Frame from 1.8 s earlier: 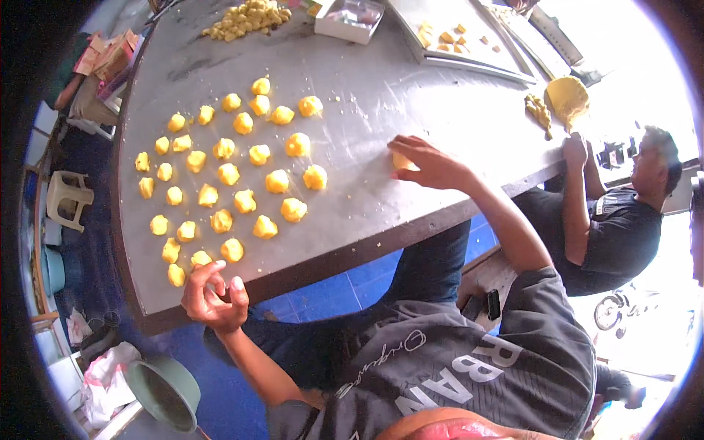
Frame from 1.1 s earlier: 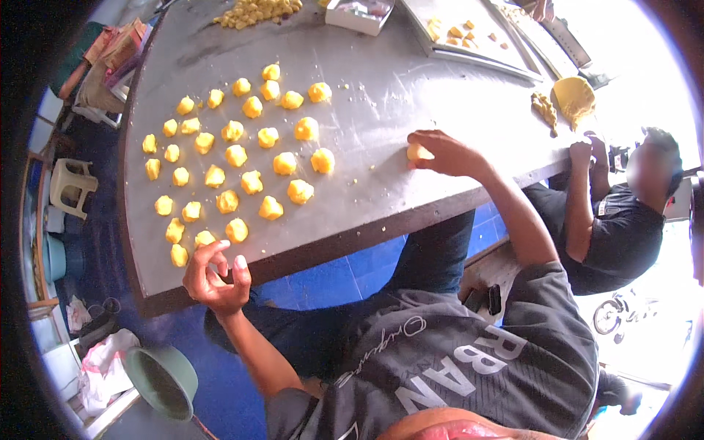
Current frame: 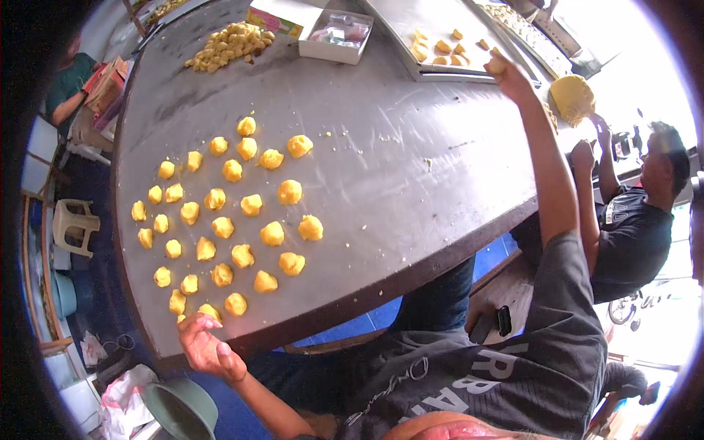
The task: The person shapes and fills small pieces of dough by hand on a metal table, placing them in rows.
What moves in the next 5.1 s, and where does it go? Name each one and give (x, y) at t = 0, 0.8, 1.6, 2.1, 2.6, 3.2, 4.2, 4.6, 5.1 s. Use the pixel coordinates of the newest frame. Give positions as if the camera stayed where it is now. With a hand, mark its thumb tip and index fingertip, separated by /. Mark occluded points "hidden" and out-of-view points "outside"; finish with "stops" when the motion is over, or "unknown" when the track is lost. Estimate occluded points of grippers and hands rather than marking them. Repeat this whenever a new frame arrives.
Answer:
filled pale dough ball: (495, 66) (480, 65) stops
left hand: (222, 346)/(199, 320) (229, 354)/(205, 330) (231, 358)/(219, 342) (227, 355)/(207, 324) (210, 345)/(194, 316) (207, 349)/(190, 320) (211, 348)/(194, 319) stops
right hand: (491, 59)/(487, 55) (268, 66)/(260, 58) (295, 26)/(288, 21) (408, 188)/(401, 173) (337, 138)/(350, 89) (352, 118)/(360, 81) (354, 119)/(361, 83) (356, 135)/(363, 94) (367, 132)/(375, 94)

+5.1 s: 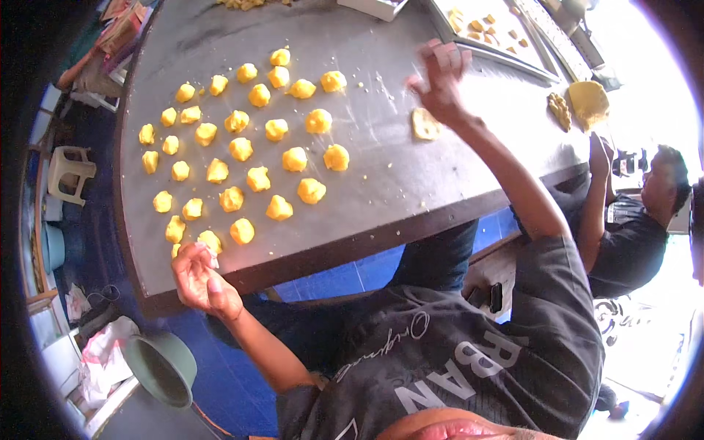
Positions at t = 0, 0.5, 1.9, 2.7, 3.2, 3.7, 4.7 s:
right hand: (401, 81)/(414, 48) (403, 73)/(417, 45) (392, 73)/(404, 48) (380, 86)/(393, 53) (386, 99)/(399, 66) (410, 97)/(424, 68) (368, 57)/(373, 27)

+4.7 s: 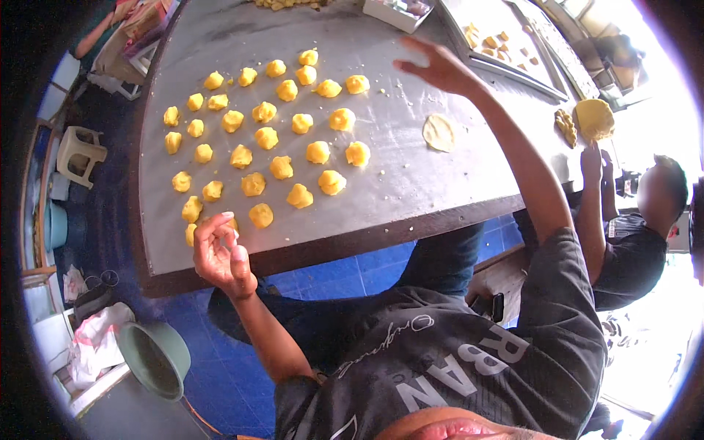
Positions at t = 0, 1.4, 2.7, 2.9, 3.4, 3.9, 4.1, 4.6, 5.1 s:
pale dough wrapper piece: (439, 132) (439, 132) (441, 135) (442, 135) (447, 137) (439, 136) (445, 142) (446, 130) (423, 112)
yellow filling ball: (357, 84) (357, 84) (357, 84) (431, 130) (434, 136) hidden hidden hidden hidden
left hand: (238, 245)/(224, 214) (248, 240)/(235, 214) (423, 109)/(427, 100) (430, 113)/(437, 107) (441, 138)/(441, 127) (419, 134)/(426, 110) (419, 136)/(426, 112) (442, 144)/(434, 122) (425, 126)/(416, 106)
right hand: (396, 65)/(401, 37) (441, 115)/(438, 96) (444, 121)/(441, 118) (446, 120)/(442, 118) (453, 135)/(448, 116) (437, 149)/(432, 127) (440, 154)/(440, 116) (435, 144)/(442, 92) (427, 124)/(417, 109)

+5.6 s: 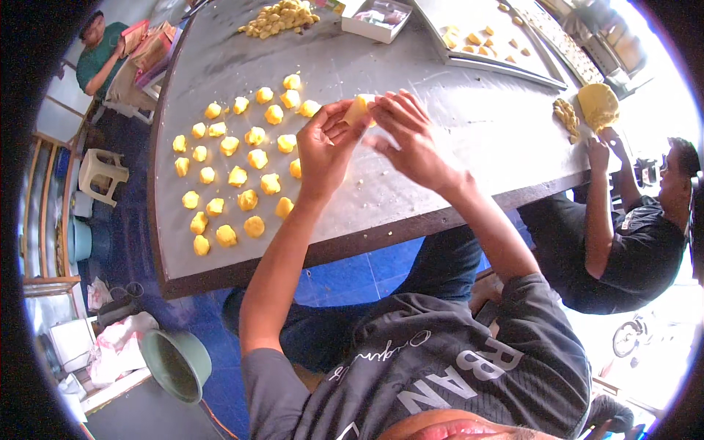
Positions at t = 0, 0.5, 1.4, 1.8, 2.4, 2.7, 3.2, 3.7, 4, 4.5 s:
pale dough wrapper piece: (360, 109) (361, 106) (356, 106) (351, 104) (364, 114) (366, 116) (369, 122) stops
left hand: (367, 121)/(357, 103) (352, 110)/(354, 101) (356, 119)/(342, 100) (354, 113)/(339, 98) (364, 124)/(351, 105) (367, 128)/(355, 106) (370, 133)/(360, 110) stops
right hand: (371, 141)/(370, 111) (358, 157)/(358, 107) (359, 145)/(364, 112) (349, 150)/(367, 99) (383, 108)/(372, 97) (384, 112)/(370, 97) (379, 115)/(364, 99) (378, 118)/(366, 99) (376, 122)/(365, 101) (384, 126)/(377, 110)

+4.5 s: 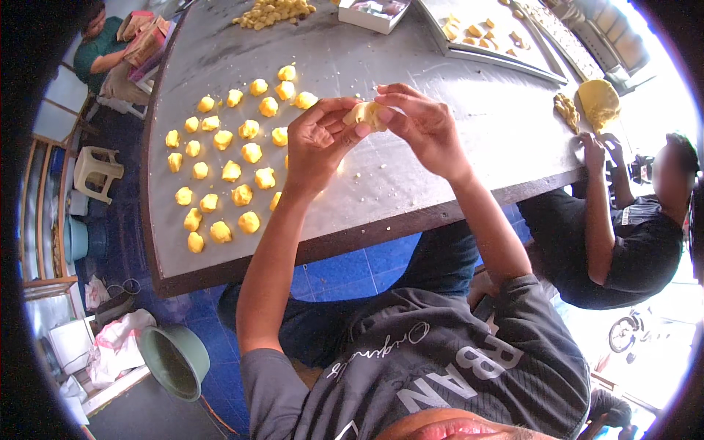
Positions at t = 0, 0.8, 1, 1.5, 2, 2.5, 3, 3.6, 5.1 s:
pale dough wrapper piece: (367, 115) (360, 114) (361, 113) (374, 129) (374, 136) (378, 128) (377, 123) (381, 94) (376, 92)
left hand: (366, 128)/(356, 105) (365, 127)/(355, 105) (363, 124)/(354, 103) (374, 135)/(370, 111) (366, 120)/(372, 115) (362, 118)/(373, 110) (362, 120)/(364, 113) (391, 138)/(380, 95) (388, 138)/(369, 90)
right hand: (381, 119)/(373, 103) (366, 145)/(368, 111) (361, 154)/(369, 106) (378, 137)/(362, 111) (378, 155)/(367, 118) (379, 131)/(374, 115) (384, 123)/(380, 115) (391, 94)/(385, 87) (386, 93)/(374, 87)

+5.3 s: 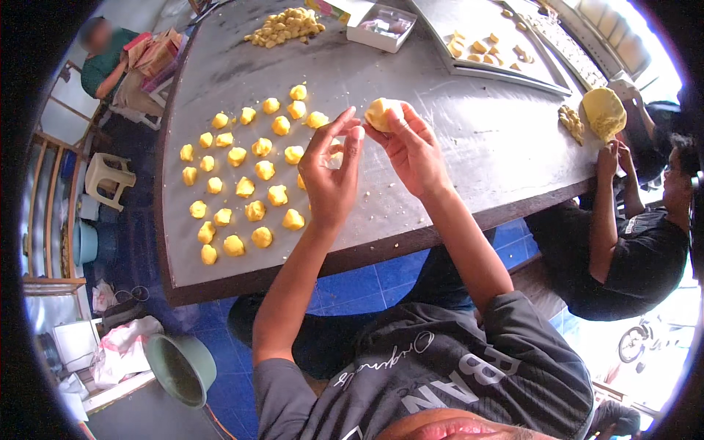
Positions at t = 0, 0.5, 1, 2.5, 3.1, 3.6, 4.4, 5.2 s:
pale dough wrapper piece: (383, 113) (382, 112) (385, 122) (371, 146) (374, 136) (395, 137) (401, 138) (417, 136)
left hand: (362, 135)/(353, 113) (380, 152)/(373, 123) (356, 142)/(352, 110) (367, 141)/(368, 128) (374, 144)/(370, 120) (346, 137)/(359, 116) (260, 279)/(253, 255) (229, 276)/(218, 257)
right hand: (395, 113)/(383, 106) (388, 115)/(378, 108) (394, 121)/(379, 113) (381, 140)/(362, 134) (390, 132)/(371, 125) (396, 147)/(396, 121) (394, 145)/(397, 127) (403, 152)/(400, 127)

